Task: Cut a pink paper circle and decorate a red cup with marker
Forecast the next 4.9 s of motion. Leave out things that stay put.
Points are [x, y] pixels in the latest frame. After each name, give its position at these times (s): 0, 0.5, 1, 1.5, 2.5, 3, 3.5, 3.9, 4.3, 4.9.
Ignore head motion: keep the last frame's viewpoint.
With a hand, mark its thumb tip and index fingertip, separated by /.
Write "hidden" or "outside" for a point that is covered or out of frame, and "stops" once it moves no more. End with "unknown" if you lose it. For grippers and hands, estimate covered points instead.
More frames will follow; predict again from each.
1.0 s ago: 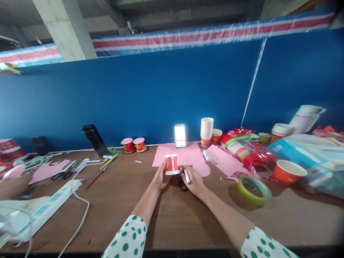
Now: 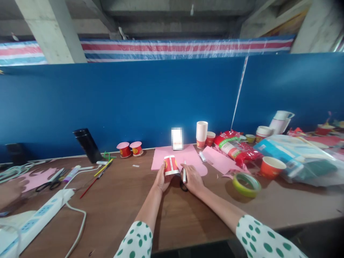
white marker: [184, 175] [185, 170] [189, 169] [188, 172] [189, 167] [187, 171] stops
left hand: [166, 161]/[173, 161] [164, 161]/[170, 161] [163, 158]/[170, 158] [164, 159]/[166, 158] [166, 159]/[171, 162] [169, 160]/[173, 163] unknown
right hand: [183, 173]/[180, 165] [183, 166]/[180, 160] [186, 165]/[182, 159] [185, 169]/[181, 168] [185, 165]/[183, 168] [184, 169]/[181, 172] stops

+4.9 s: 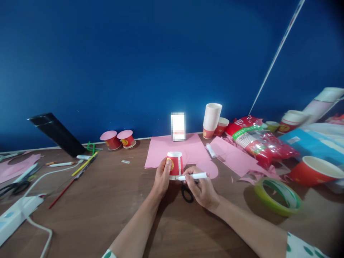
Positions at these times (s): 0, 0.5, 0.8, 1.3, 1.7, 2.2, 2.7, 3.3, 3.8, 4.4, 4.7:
white marker: [192, 176] [193, 175] [194, 173] [196, 171] [196, 169] [196, 169] [198, 173] [193, 181] [192, 181] [192, 177] [192, 177]
left hand: [170, 160]/[174, 160] [168, 160]/[173, 161] [167, 160]/[170, 160] [165, 159]/[169, 159] [165, 159]/[169, 160] [164, 159]/[169, 159] [162, 156]/[170, 157] stops
right hand: [187, 174]/[184, 179] [188, 173]/[185, 179] [189, 171]/[186, 177] [191, 168]/[189, 176] [192, 166]/[191, 175] [193, 165]/[191, 173] [194, 170]/[189, 170] [187, 176]/[183, 174] [187, 179]/[181, 173] [187, 174]/[179, 168] [187, 175]/[179, 168]

